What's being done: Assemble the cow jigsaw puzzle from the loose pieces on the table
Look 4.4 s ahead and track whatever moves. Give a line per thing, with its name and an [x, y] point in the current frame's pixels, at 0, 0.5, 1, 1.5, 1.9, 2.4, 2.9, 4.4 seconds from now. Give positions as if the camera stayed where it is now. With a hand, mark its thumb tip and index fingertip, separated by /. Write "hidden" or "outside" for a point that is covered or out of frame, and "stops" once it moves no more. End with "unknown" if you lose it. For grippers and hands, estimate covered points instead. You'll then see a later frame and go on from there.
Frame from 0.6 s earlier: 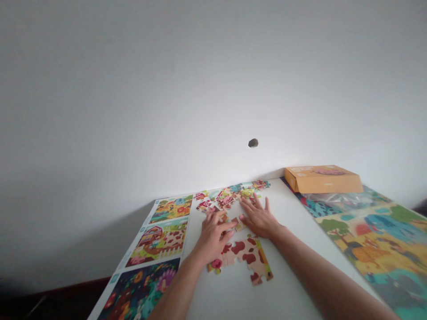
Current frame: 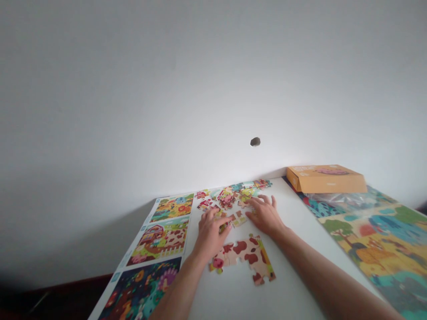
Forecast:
green and brown puzzle piece: [225, 224] [224, 223] [222, 216] [218, 212] hidden hidden hidden hidden
left hand: [227, 225]/[232, 218] [225, 226]/[229, 217] [220, 223]/[224, 212] [214, 221]/[210, 214] [218, 221]/[221, 214] [214, 218]/[196, 213] [219, 221]/[215, 215] [222, 221]/[226, 221]
right hand: [248, 212]/[245, 204] [247, 213]/[245, 207] [255, 209]/[249, 204] [254, 207]/[254, 203] [252, 211]/[247, 209] [251, 210]/[249, 209] [256, 210]/[250, 200] [252, 209]/[252, 201]

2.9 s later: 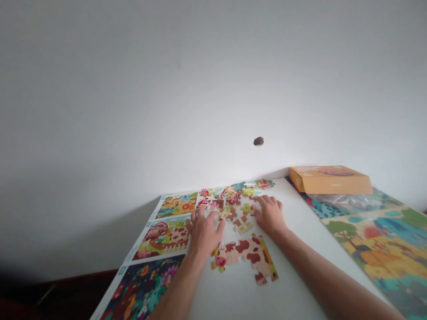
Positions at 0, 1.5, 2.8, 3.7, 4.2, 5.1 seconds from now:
green puzzle piece with fence pattern: [243, 225] [245, 219] [247, 213] [248, 214] [251, 209] hidden
left hand: [222, 220]/[218, 213] [224, 220]/[228, 220] [221, 220]/[225, 210] [223, 222]/[226, 208] [223, 222]/[227, 207] [226, 223]/[230, 215]
right hand: [259, 210]/[252, 200] [254, 209]/[255, 201] [250, 217]/[247, 205] [247, 219]/[244, 213] [252, 212]/[249, 211] [248, 217]/[244, 218]

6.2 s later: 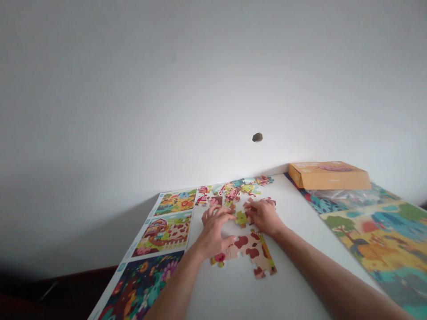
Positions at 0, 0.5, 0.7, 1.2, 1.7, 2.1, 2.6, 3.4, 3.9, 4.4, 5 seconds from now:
partly assembled cow puzzle section: [244, 247] [245, 247] [245, 245] [246, 244] [246, 244] [246, 244] [246, 244] [249, 236] stops
lime green puzzle piece with cow leg: [242, 218] [247, 210] [245, 210] [239, 220] [237, 222] [237, 223] [240, 221] [237, 226] [228, 255] [227, 260] [225, 263]
left hand: [233, 239]/[236, 219] [234, 241]/[234, 237] [236, 240]/[233, 236] [232, 238]/[233, 219] [233, 233]/[235, 215] [234, 235]/[236, 216] [233, 236]/[233, 216] [227, 221]/[229, 223] [229, 220]/[225, 223] [230, 227]/[229, 227] [230, 227]/[230, 227]
right hand: [250, 210]/[246, 209] [255, 206]/[252, 207] [252, 206]/[250, 207] [247, 215]/[245, 216] [245, 218]/[243, 219] [244, 219]/[242, 219] [248, 215]/[246, 216] [245, 219]/[243, 222] [232, 246]/[234, 247] [238, 262]/[234, 252] [246, 233]/[239, 234]

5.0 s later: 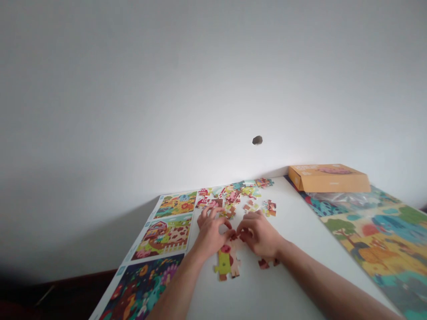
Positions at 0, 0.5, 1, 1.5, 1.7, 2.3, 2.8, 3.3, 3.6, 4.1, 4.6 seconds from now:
left hand: [230, 230]/[230, 230] [238, 253]/[235, 232] [232, 233]/[232, 222] [223, 224]/[226, 213] [224, 224]/[228, 213] [224, 223]/[226, 206] [226, 224]/[231, 214] [229, 226]/[231, 215] [234, 237]/[236, 219] [240, 243]/[239, 226] [227, 224]/[225, 210]
right hand: [246, 236]/[239, 237] [249, 235]/[244, 232] [258, 211]/[256, 209] [259, 210]/[258, 206] [260, 210]/[257, 207] [261, 210]/[257, 207] [264, 210]/[256, 204] [259, 210]/[263, 198] [264, 208]/[264, 197] [251, 212]/[248, 210] [250, 212]/[248, 209]

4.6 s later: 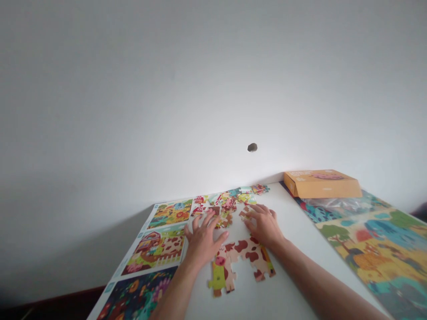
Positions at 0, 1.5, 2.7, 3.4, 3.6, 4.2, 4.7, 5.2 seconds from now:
left hand: [223, 232]/[221, 218] [213, 225]/[217, 213] [212, 226]/[219, 219] [221, 229]/[226, 220] [222, 230]/[228, 221] [225, 233]/[229, 223] [220, 228]/[223, 222] [218, 229]/[221, 219]
right hand: [247, 220]/[245, 216] [241, 232]/[235, 220] [263, 215]/[255, 205] [244, 211]/[244, 199] [241, 207]/[240, 202] [232, 219]/[228, 209] [243, 208]/[242, 207] [239, 216]/[232, 210]

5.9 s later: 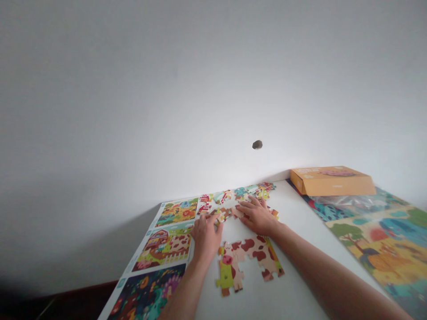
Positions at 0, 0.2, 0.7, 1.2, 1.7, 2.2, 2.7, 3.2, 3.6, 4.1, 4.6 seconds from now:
pink puzzle piece with brown spots: [237, 212] [237, 213] [238, 213] [234, 218] [240, 228] [241, 231] [242, 226] [247, 231] [249, 249] [249, 255] [250, 256]
left hand: [218, 223]/[219, 215] [218, 223]/[219, 215] [222, 224]/[223, 216] [226, 219]/[228, 222] [234, 227]/[237, 218] [232, 228]/[238, 220] [234, 228]/[234, 217] [233, 241]/[237, 235] [228, 245]/[239, 239] [230, 246]/[241, 244] [229, 247]/[239, 245]
right hand: [242, 218]/[236, 209] [241, 217]/[236, 211] [243, 219]/[236, 204] [240, 215]/[241, 218] [250, 231]/[249, 235] [253, 237]/[244, 221] [250, 231]/[248, 216] [253, 223]/[252, 223] [253, 237]/[250, 238] [253, 245]/[252, 247] [255, 242]/[254, 244]

